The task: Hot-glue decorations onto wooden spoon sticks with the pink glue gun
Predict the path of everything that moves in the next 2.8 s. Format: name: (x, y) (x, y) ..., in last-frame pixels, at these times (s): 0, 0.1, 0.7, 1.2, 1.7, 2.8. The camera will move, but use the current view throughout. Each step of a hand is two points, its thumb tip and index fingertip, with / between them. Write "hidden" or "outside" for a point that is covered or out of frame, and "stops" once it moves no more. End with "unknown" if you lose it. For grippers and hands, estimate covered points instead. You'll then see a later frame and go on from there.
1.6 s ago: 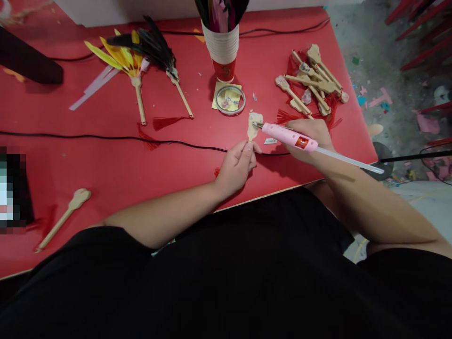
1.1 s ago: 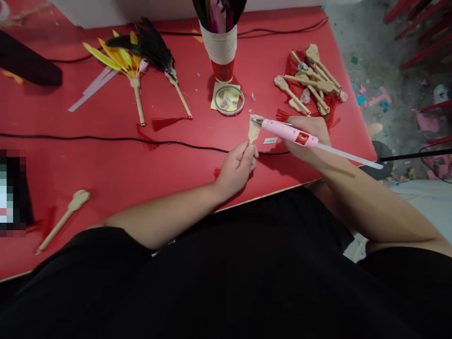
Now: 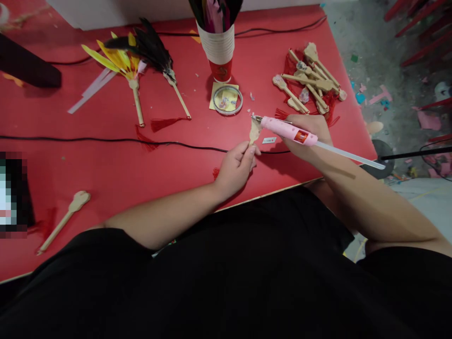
left hand: (257, 144)/(258, 157) (257, 144)/(259, 155) (257, 143)/(259, 149) (256, 142)/(258, 148) (256, 142)/(257, 148) (256, 145)/(260, 151)
right hand: (275, 134)/(293, 138) (277, 134)/(292, 139) (284, 143)/(284, 144) (284, 139)/(286, 141) (282, 137)/(287, 140) unknown

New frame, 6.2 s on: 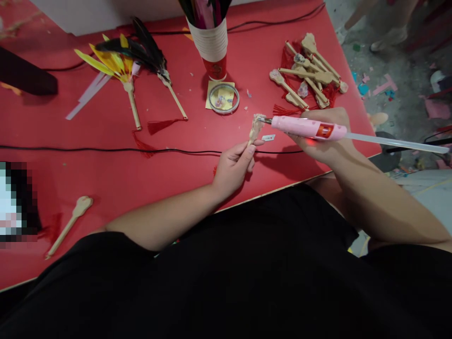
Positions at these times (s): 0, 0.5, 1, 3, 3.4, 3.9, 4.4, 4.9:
left hand: (256, 144)/(266, 146) (257, 144)/(267, 148) (256, 144)/(267, 149) (261, 149)/(269, 156) (261, 148)/(268, 154) (263, 148)/(268, 152) (262, 145)/(267, 148) (261, 146)/(268, 148)

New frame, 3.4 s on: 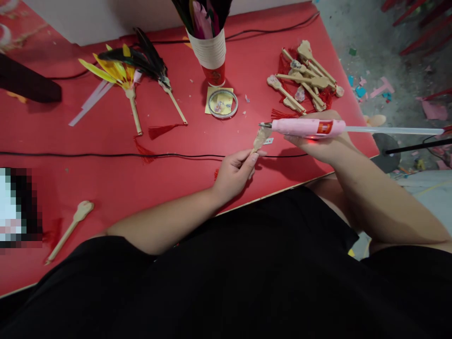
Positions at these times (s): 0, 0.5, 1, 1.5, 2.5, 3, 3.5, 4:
pink glue gun: (309, 127) (309, 126) (308, 128) (310, 128) (310, 127) (308, 128) (310, 134) (319, 119)
wooden spoon stick: (254, 152) (253, 150) (251, 148) (251, 148) (250, 147) (249, 147) (250, 146) (246, 146)
left hand: (259, 152)/(267, 158) (261, 152)/(267, 155) (260, 149)/(265, 151) (259, 149)/(266, 151) (262, 150)/(263, 146) stops
right hand: (282, 136)/(283, 137) (282, 133)/(278, 127) (280, 136)/(278, 134) (281, 136)/(274, 129) (280, 136)/(273, 132) (278, 135)/(269, 130) (280, 144)/(280, 145) (283, 135)/(280, 126)

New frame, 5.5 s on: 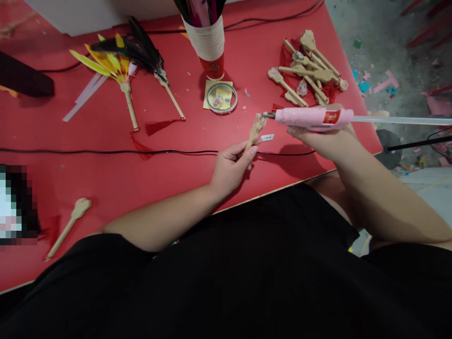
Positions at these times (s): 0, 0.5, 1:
left hand: (263, 147)/(263, 143) (261, 145)/(263, 144) (256, 141)/(265, 148)

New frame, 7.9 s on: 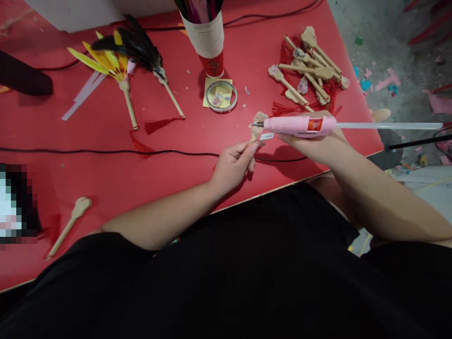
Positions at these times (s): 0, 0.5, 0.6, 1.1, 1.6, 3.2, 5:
pink glue gun: (300, 125) (294, 126) (291, 130) (292, 126) (293, 138) (309, 117) hidden
wooden spoon stick: (252, 141) (255, 145) (252, 141) (246, 139) stops
left hand: (263, 142)/(269, 149) (265, 144)/(269, 154) (260, 138)/(266, 149) (255, 135)/(262, 147) (251, 130)/(258, 142) (258, 140)/(263, 140) (240, 129)/(263, 147)
right hand: (273, 135)/(274, 135) (279, 132)/(286, 136) (286, 136)/(296, 139) (288, 133)/(298, 137) (291, 142)/(298, 142) (287, 118)/(303, 127) unknown

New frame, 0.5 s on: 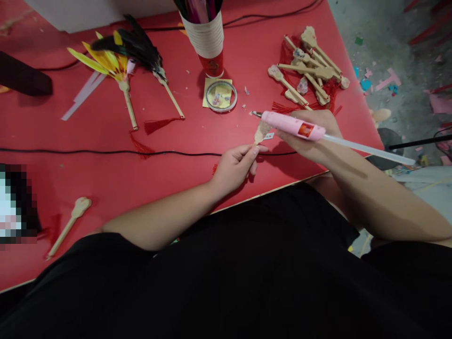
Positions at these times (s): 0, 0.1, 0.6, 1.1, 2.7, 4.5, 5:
pink glue gun: (294, 126) (290, 130) (291, 126) (293, 138) (309, 117) hidden hidden
wooden spoon stick: (255, 145) (252, 141) (246, 139) (242, 136) (248, 139) stops
left hand: (265, 144)/(269, 154) (259, 138)/(266, 149) (254, 135)/(262, 147) (250, 130)/(258, 143) (258, 140)/(263, 140) (240, 129)/(263, 147) (242, 129)/(263, 150)
right hand: (279, 132)/(285, 136) (285, 136)/(295, 139) (287, 133)/(298, 137) (290, 142)/(298, 142) (286, 118)/(303, 127) unknown

